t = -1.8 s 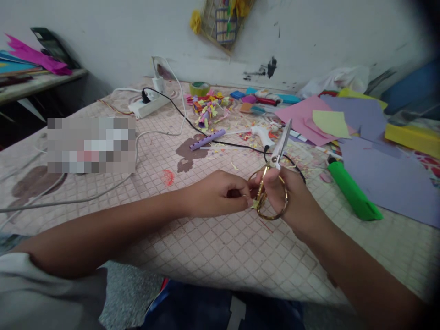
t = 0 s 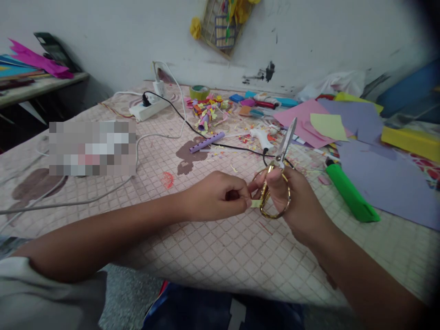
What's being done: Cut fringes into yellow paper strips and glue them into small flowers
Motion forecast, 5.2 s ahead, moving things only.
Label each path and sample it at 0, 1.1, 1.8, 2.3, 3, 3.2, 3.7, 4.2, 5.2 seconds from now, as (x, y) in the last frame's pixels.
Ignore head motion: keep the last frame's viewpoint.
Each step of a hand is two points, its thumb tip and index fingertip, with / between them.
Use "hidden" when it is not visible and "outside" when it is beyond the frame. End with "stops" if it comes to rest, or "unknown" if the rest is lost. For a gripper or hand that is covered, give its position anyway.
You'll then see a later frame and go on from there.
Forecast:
gold-handled scissors: (279, 163) (282, 163) (275, 166) (281, 164) (290, 161) (302, 158) (317, 155) (314, 157) (306, 160)
small yellow paper strip: (254, 204) (256, 206) (251, 202) (244, 199) (244, 194) (244, 192) (236, 192) stops
left hand: (247, 203)/(245, 210) (247, 203)/(243, 209) (243, 203)/(242, 209) (255, 209)/(242, 200) (248, 208)/(239, 208) (249, 195)/(243, 199) (234, 187)/(220, 192) (242, 182)/(239, 174) (242, 191)/(252, 190)
right hand: (268, 170)/(258, 185) (281, 167)/(259, 188) (300, 168)/(244, 187) unknown

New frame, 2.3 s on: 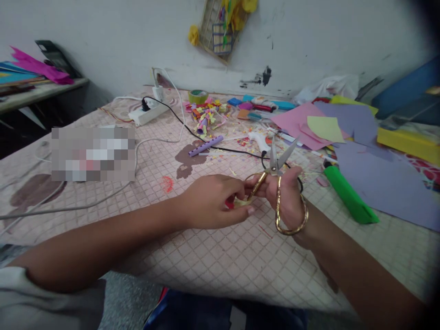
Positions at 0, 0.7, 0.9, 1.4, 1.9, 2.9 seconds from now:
gold-handled scissors: (279, 167) (287, 165) (299, 161) (313, 158) (311, 160) (303, 163)
small yellow paper strip: (243, 203) (243, 197) (243, 196) (235, 196) stops
left hand: (254, 212)/(241, 204) (247, 211)/(238, 212) (248, 199)/(242, 202) (233, 190)/(220, 195) (241, 185)/(238, 178) (241, 194)/(251, 194)

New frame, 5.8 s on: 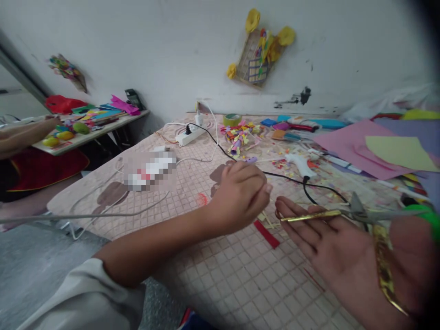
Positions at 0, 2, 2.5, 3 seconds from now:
left hand: (274, 188)/(266, 199) (286, 213)/(284, 222) (293, 221)/(290, 228) (281, 207)/(275, 218)

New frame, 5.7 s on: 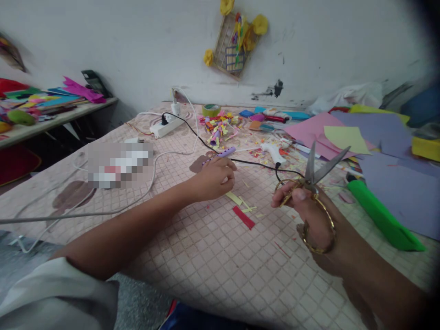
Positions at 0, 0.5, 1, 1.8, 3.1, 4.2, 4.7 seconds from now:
gold-handled scissors: hidden (307, 184) (300, 186) (291, 189) (260, 186) (286, 173) (286, 172)
small yellow paper strip: (234, 198) (230, 187) (226, 177) (222, 154) (220, 153) (226, 162) (229, 166)
left hand: (233, 183)/(232, 187) (236, 201)/(236, 201) (237, 186)/(234, 188) (226, 148)/(222, 152) (222, 151)/(219, 151) (232, 158)/(229, 160) (235, 159)/(232, 164)

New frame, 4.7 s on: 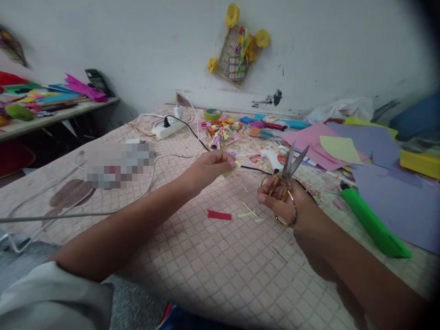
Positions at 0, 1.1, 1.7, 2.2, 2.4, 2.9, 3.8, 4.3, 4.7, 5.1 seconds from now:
gold-handled scissors: (285, 179) (279, 177) (279, 181) (277, 178) (284, 177) (316, 172) (298, 194) (287, 207) (284, 208) (281, 208)
small yellow paper strip: (232, 171) (231, 166) (146, 142) (160, 136) (205, 135) (263, 163) (277, 183) (275, 183) (270, 184) (267, 184)
left hand: (236, 164)/(234, 169) (234, 159)/(230, 164) (149, 137)/(149, 137) (166, 131)/(166, 132) (202, 133)/(200, 135) (262, 164)/(257, 166) (274, 183)/(271, 185) (269, 182)/(264, 186) (266, 183)/(262, 187) (262, 184)/(261, 186)
right hand: (258, 197)/(267, 189) (249, 188)/(263, 186) (248, 196)/(266, 192) (251, 194)/(267, 193) (254, 191)/(268, 189) (284, 179)/(292, 181) unknown

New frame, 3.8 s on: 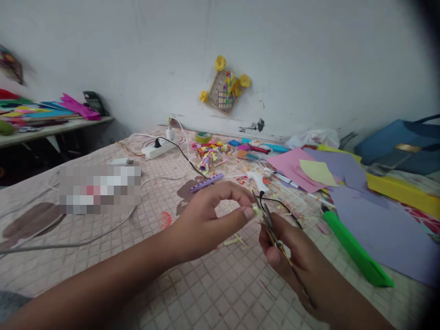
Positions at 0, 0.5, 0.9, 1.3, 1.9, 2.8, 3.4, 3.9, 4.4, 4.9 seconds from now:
gold-handled scissors: (280, 220) (270, 235) (268, 235) (266, 235) (264, 234) (275, 222) (269, 221) (262, 224) (258, 230) (256, 233)
small yellow paper strip: (256, 211) (255, 210) (251, 211) (249, 211) (248, 210) (233, 188) (229, 211) (242, 214) (241, 211) (224, 194)
left hand: (254, 211)/(251, 213) (250, 210)/(245, 213) (248, 210)/(244, 214) (244, 211)/(243, 213) (243, 211)/(242, 213) (235, 186)/(229, 191) (225, 205)/(226, 207) (239, 216)/(244, 218) (239, 211)/(241, 214) (237, 213)/(240, 216)

